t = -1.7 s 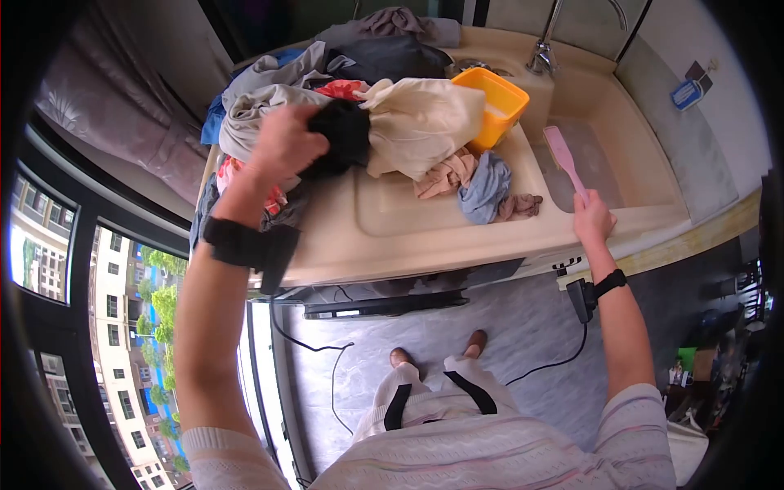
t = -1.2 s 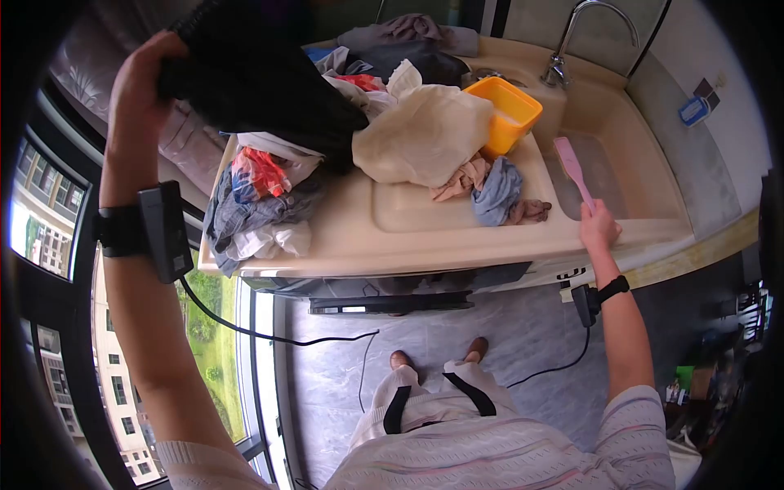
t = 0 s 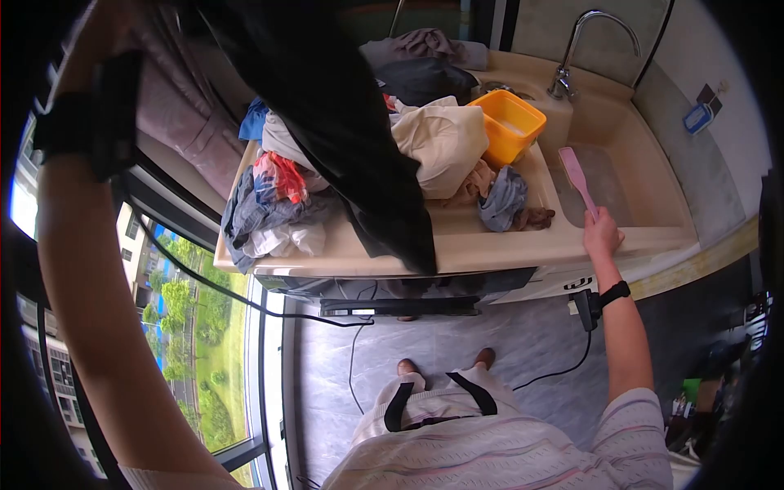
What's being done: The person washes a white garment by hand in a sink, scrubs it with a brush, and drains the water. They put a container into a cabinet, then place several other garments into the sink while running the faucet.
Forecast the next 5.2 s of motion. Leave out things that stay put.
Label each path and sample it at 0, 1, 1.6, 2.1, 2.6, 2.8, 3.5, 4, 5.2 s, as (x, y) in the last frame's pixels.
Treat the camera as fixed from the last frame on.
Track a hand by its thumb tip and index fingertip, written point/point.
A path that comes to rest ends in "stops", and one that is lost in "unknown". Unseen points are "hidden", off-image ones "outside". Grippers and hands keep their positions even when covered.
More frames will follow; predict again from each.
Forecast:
black garment: (337, 129) (316, 149) (346, 152) (344, 137) stops
pink scrub brush: (578, 181) (579, 182) (580, 183) (581, 182) (573, 183) (565, 182) (628, 193) (627, 203) (603, 194)
small blue-grey garment: (502, 200) (502, 200) (502, 200) (502, 200) (502, 200) (502, 200) (465, 199) (479, 200) (478, 200)
left hand: outside (215, 20)/(238, 5) (336, 191)/(323, 179) (408, 213)/(400, 207) (381, 209)/(379, 189) (496, 222)/(514, 194) (470, 210)/(473, 196) (494, 223)/(496, 199) (495, 223)/(494, 203)
right hand: (589, 212)/(595, 214) (589, 212)/(594, 213) (589, 212)/(594, 213) (588, 213)/(595, 214) (586, 214)/(591, 214) (583, 215)/(587, 214) (645, 216)/(646, 211) (645, 202)/(647, 201) (625, 192)/(625, 194)

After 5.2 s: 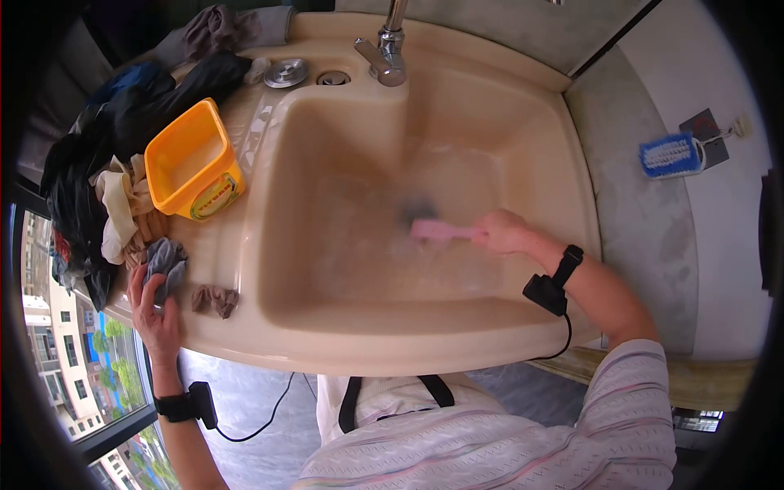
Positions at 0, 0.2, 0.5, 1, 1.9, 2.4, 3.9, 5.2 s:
pink scrub brush: (450, 232) (460, 234) (380, 166) (334, 63) (311, 58) (337, 72) stops
metal drain stopper: (285, 73) (285, 73) (285, 73) (285, 73) (285, 73) (276, 79) (295, 129) (274, 89)
right hand: (477, 244)/(482, 243) (490, 236)/(494, 228) (432, 191)/(429, 191) (343, 93)/(342, 96) (323, 99)/(318, 87) (285, 71)/(278, 68) (295, 129)/(297, 119) (409, 66)/(407, 60)

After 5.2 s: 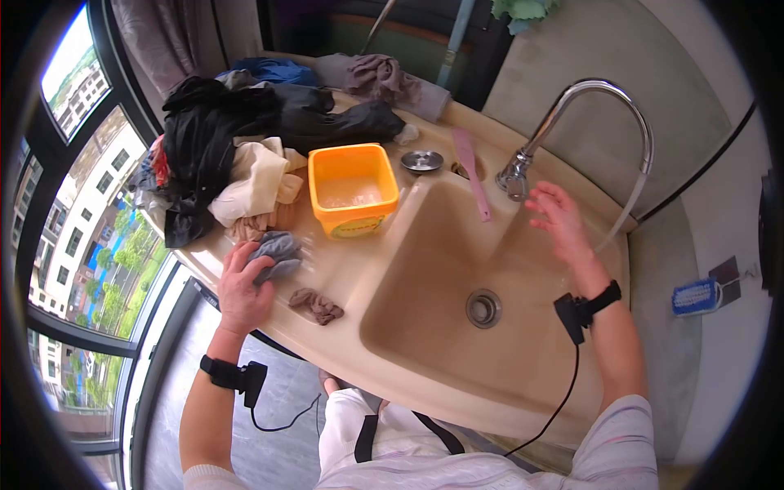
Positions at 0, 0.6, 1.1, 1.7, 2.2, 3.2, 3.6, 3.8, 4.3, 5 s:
chrome gooseneck faucet: (573, 93) (551, 128) (539, 137) (527, 161) (514, 173) (552, 135) (552, 135) (559, 118) (568, 96) (580, 92)
right hand: (539, 195)/(536, 187) (634, 172)/(630, 175) (637, 125)/(639, 131) (591, 104)/(581, 129) (570, 97)/(563, 106) (614, 201)/(617, 207) (579, 202)/(579, 209) (516, 193)/(520, 192) (499, 159)/(505, 161) (410, 162)/(420, 153)

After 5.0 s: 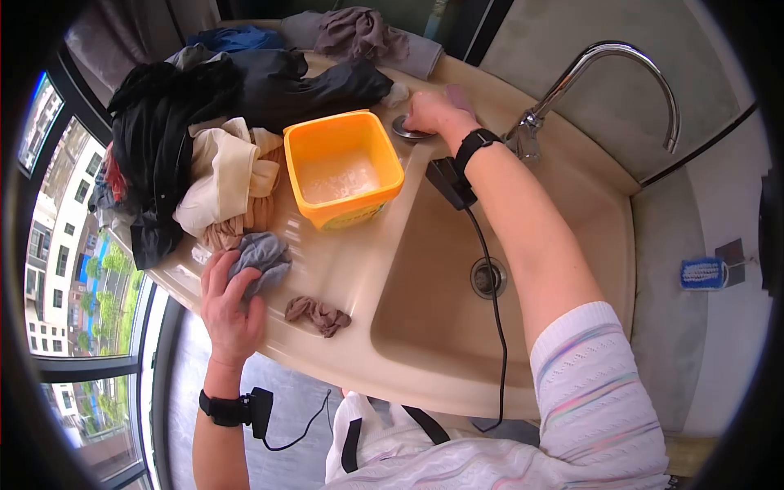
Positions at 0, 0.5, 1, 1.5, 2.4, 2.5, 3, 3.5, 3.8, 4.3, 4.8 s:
yellow plastic container with lid: (343, 168) (343, 168) (343, 168) (343, 168) (343, 168) (343, 168) (343, 168) (357, 169) (360, 175) (336, 240) (319, 277)
small blue-grey garment: (262, 260) (250, 258) (237, 261) (252, 255) (426, 257) (466, 266) (433, 308) stops
metal drain stopper: (410, 127) (474, 260) (482, 277) (485, 279) stops
left hand: (249, 300)/(254, 277) (249, 300)/(254, 277) (251, 299)/(255, 275) (251, 299)/(256, 275) (345, 351)/(351, 315) (374, 372)/(379, 328) (332, 209)/(309, 171) (299, 127)/(312, 144) (310, 119)/(321, 130) (298, 181)/(308, 166) (258, 309)/(279, 258)
right hand: (404, 128)/(414, 116) (477, 262)/(479, 252) (486, 280)/(488, 272) (479, 274)/(481, 260) (398, 315)/(391, 300) (448, 311)/(448, 291) (499, 384)/(499, 381) stops

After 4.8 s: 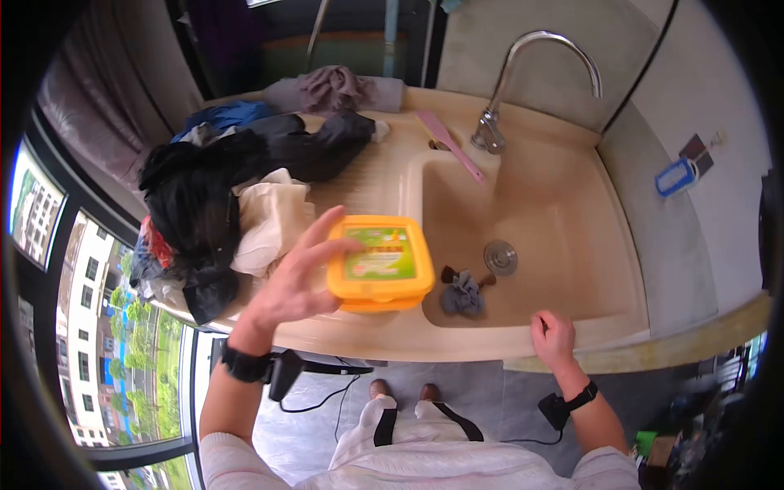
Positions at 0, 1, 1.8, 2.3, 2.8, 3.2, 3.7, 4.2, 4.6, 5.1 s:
cream garment: (270, 220) (261, 182) (204, 75) (364, 20) (654, 72) (503, 155) (480, 230) (485, 208) (515, 207) (531, 214)
tan stockings: (282, 251) (278, 228) (264, 114) (403, 110) (550, 134) (604, 175) (587, 238) (560, 273) (515, 294) (511, 292)
left hand: (344, 292)/(353, 250) (255, 220)/(256, 191) (154, 19)/(167, 12) unknown

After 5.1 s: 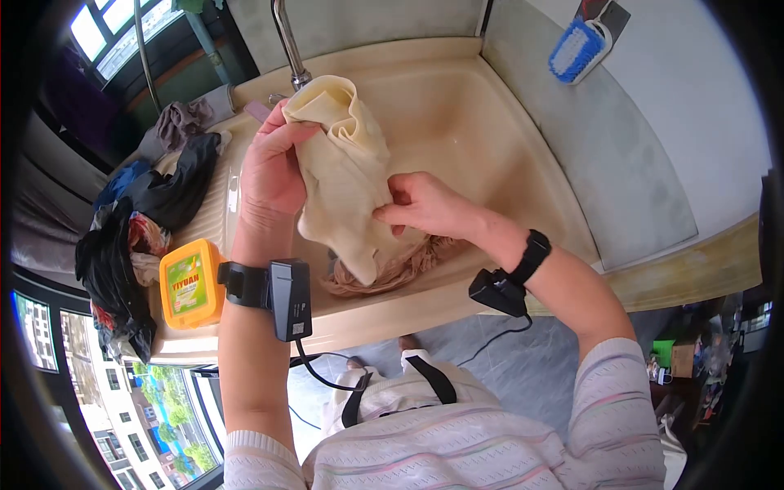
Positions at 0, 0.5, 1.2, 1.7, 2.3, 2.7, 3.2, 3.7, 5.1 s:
black garment: (114, 276) (114, 276) (114, 276) (114, 276) (107, 258) (107, 290) (77, 201) (334, 212) (268, 299)
yellow plastic container with lid: (190, 284) (190, 284) (190, 284) (190, 284) (190, 284) (190, 284) (190, 284) (190, 284) (315, 365)
cream garment: (343, 171) (341, 195) (337, 218) (330, 231) stops
chrome gooseneck faucet: (287, 39) (287, 39) (287, 39) (255, 2) (194, 35) (63, 160) (63, 160) (63, 160) hidden
light grey garment: hidden hidden hidden hidden (99, 225) (99, 225) (99, 225) (111, 260) (125, 328)
left hand: (309, 124)/(310, 99) (294, 163)/(303, 146) (289, 190)/(285, 170) (300, 292)/(306, 277) (122, 285)/(102, 268) (73, 288)/(69, 277) unknown
right hand: (377, 215)/(373, 199) (368, 281)/(364, 277) (320, 119)/(316, 104) (266, 115)/(266, 96) (282, 124)/(275, 109) (196, 148)/(196, 129) (73, 143)/(77, 118) (352, 184)/(349, 139) (349, 360)/(351, 329)

